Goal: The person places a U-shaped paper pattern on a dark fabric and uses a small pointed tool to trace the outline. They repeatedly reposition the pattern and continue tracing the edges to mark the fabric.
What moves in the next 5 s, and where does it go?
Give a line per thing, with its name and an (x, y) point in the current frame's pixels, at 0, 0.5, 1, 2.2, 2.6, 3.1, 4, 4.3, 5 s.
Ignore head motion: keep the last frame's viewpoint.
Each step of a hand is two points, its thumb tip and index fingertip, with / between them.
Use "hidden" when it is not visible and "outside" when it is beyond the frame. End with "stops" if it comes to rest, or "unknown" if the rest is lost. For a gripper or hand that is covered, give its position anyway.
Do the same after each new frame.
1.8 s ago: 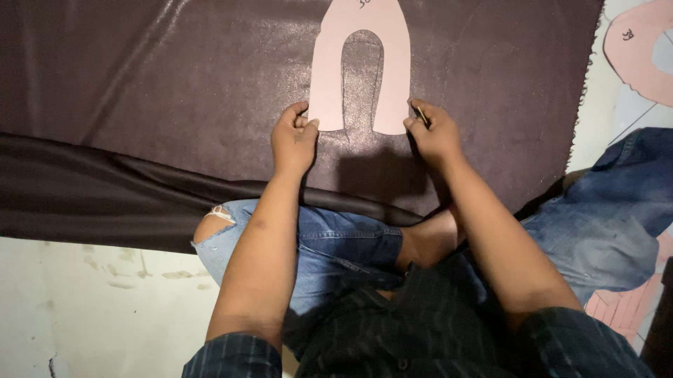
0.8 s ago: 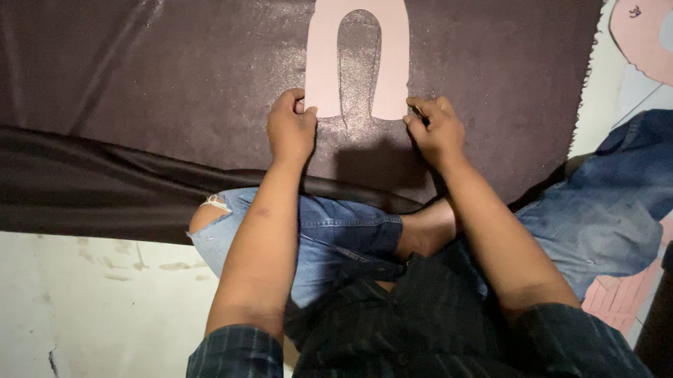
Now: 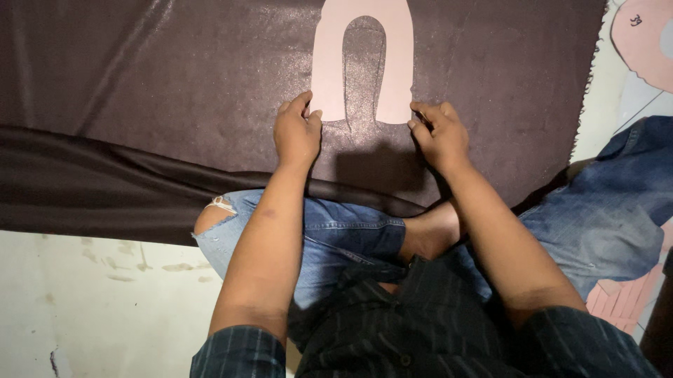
thin gold pointed marking tool: (423, 119) (422, 118) (428, 116) (422, 118) (423, 118) (422, 119) (437, 122) (409, 119) (329, 108)
left hand: (317, 113)/(308, 95) (317, 112)/(308, 94) (316, 113)/(307, 96) (304, 111)/(307, 98) (307, 108)/(308, 98) (316, 115)/(308, 98) (385, 116)/(360, 69) (393, 123)/(364, 74) (401, 109)/(377, 75)
right hand: (412, 124)/(414, 106) (413, 123)/(413, 106) (423, 118)/(424, 105) (411, 124)/(414, 106) (411, 124)/(414, 105) (410, 125)/(413, 107) (427, 123)/(428, 111) (457, 107)/(443, 108) (337, 104)/(335, 100)

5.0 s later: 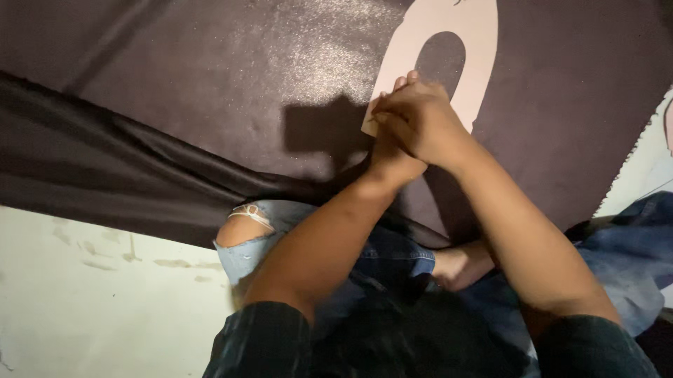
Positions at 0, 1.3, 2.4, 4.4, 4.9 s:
thin gold pointed marking tool: (374, 118) (391, 86) (401, 41) hidden hidden
left hand: (436, 128)/(424, 86) (444, 139)/(418, 113) (439, 146)/(438, 112) (442, 146)/(453, 104) (440, 146)/(453, 105)
right hand: (386, 117)/(382, 110) (399, 82)/(395, 81) (418, 33)/(419, 34) unknown

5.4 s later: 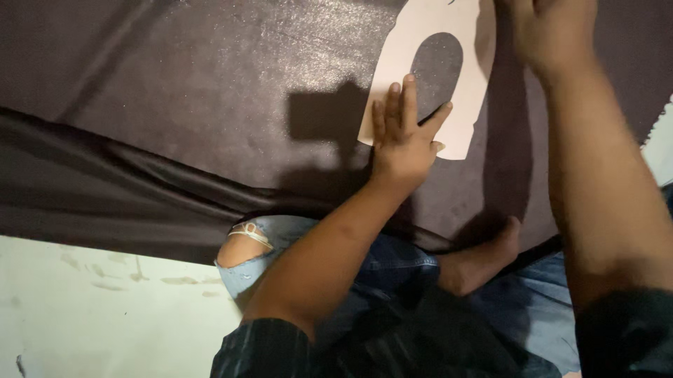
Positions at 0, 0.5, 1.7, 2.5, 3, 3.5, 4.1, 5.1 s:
thin gold pointed marking tool: hidden (506, 14) (474, 142) (474, 134) (468, 155) (476, 122) (467, 158) (453, 158)
left hand: (439, 147)/(451, 106) (437, 145)/(448, 103) (436, 144)/(443, 102) (434, 143)/(441, 100) (429, 141)/(437, 96) (430, 142)/(436, 97) (428, 137)/(420, 79) (390, 115)/(404, 68)

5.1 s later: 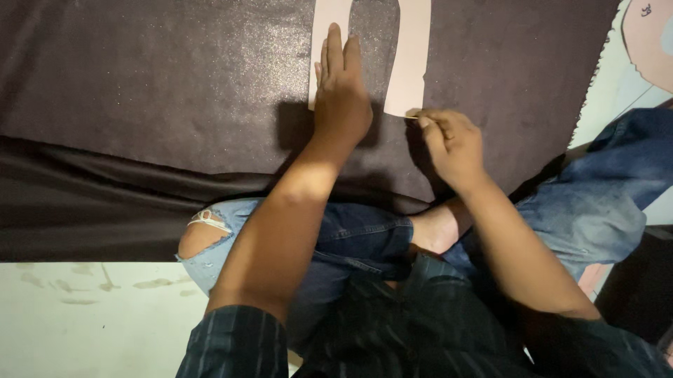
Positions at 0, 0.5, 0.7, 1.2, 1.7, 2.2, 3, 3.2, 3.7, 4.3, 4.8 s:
thin gold pointed marking tool: (414, 118) (401, 114) (405, 116) (430, 116) (416, 117) (394, 114) (396, 114) (411, 60) (412, 46) outside outside
right hand: (423, 121)/(419, 117) (414, 120)/(410, 116) (413, 119)/(412, 115) (439, 119)/(438, 114) (427, 120)/(427, 116) (407, 115)/(407, 112) (409, 114)/(407, 113) (415, 57)/(415, 55) (416, 39)/(419, 40) outside outside

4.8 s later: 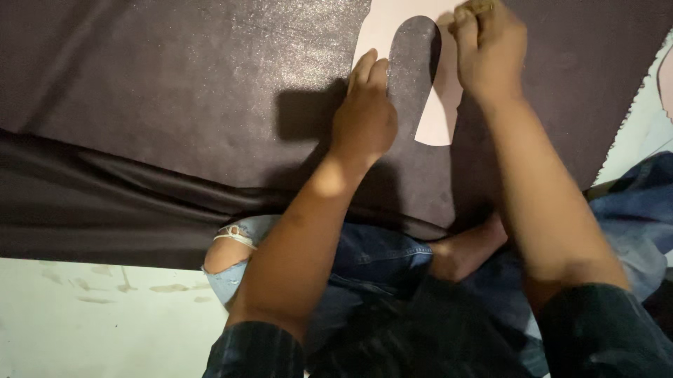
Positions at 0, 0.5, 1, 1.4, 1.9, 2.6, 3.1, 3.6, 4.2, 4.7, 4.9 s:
thin gold pointed marking tool: (459, 17) (460, 14) (458, 23) (454, 13) (401, 49) (400, 120) (393, 125) (393, 128) (452, 67) (423, 165) (420, 160)
left hand: (381, 103)/(381, 61) (382, 98)/(383, 58) (378, 100)/(383, 58) (383, 99)/(385, 58) (384, 90)/(385, 49) (377, 85)/(380, 49) (379, 79)/(382, 45) (380, 78)/(381, 44) (373, 79)/(374, 48) (325, 105)/(320, 87) (310, 119)/(303, 101)
right hand: (466, 14)/(461, 16) (467, 13)/(459, 13) (466, 20)/(463, 27) (461, 14)/(455, 15) (418, 50)/(410, 45) (407, 122)/(403, 118) (407, 130)/(403, 124) (407, 129)/(404, 123) (464, 64)/(460, 67) (440, 157)/(429, 160) (430, 150)/(420, 157)

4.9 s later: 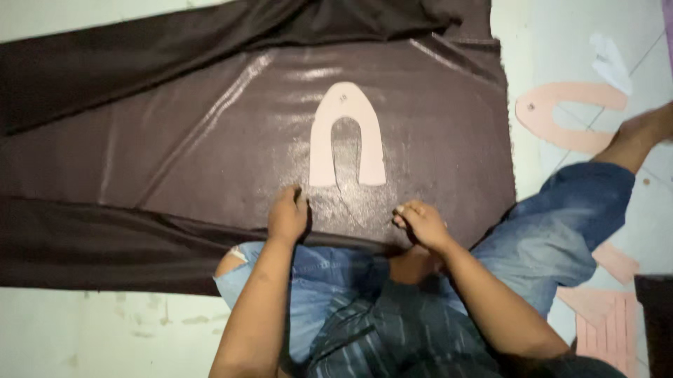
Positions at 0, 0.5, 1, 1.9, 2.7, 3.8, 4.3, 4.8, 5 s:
thin gold pointed marking tool: (397, 218) (393, 213) (352, 157) (342, 153) (351, 185) (327, 191) stops
left hand: (302, 196)/(297, 186) (317, 185)/(319, 170) (319, 191)/(331, 176) (321, 192)/(334, 177) (313, 198)/(335, 176) stops
right hand: (402, 209)/(399, 217) (397, 205)/(393, 211) (359, 155)/(358, 151) (347, 152)/(346, 153) (357, 184)/(356, 182) (334, 191)/(331, 188) stops

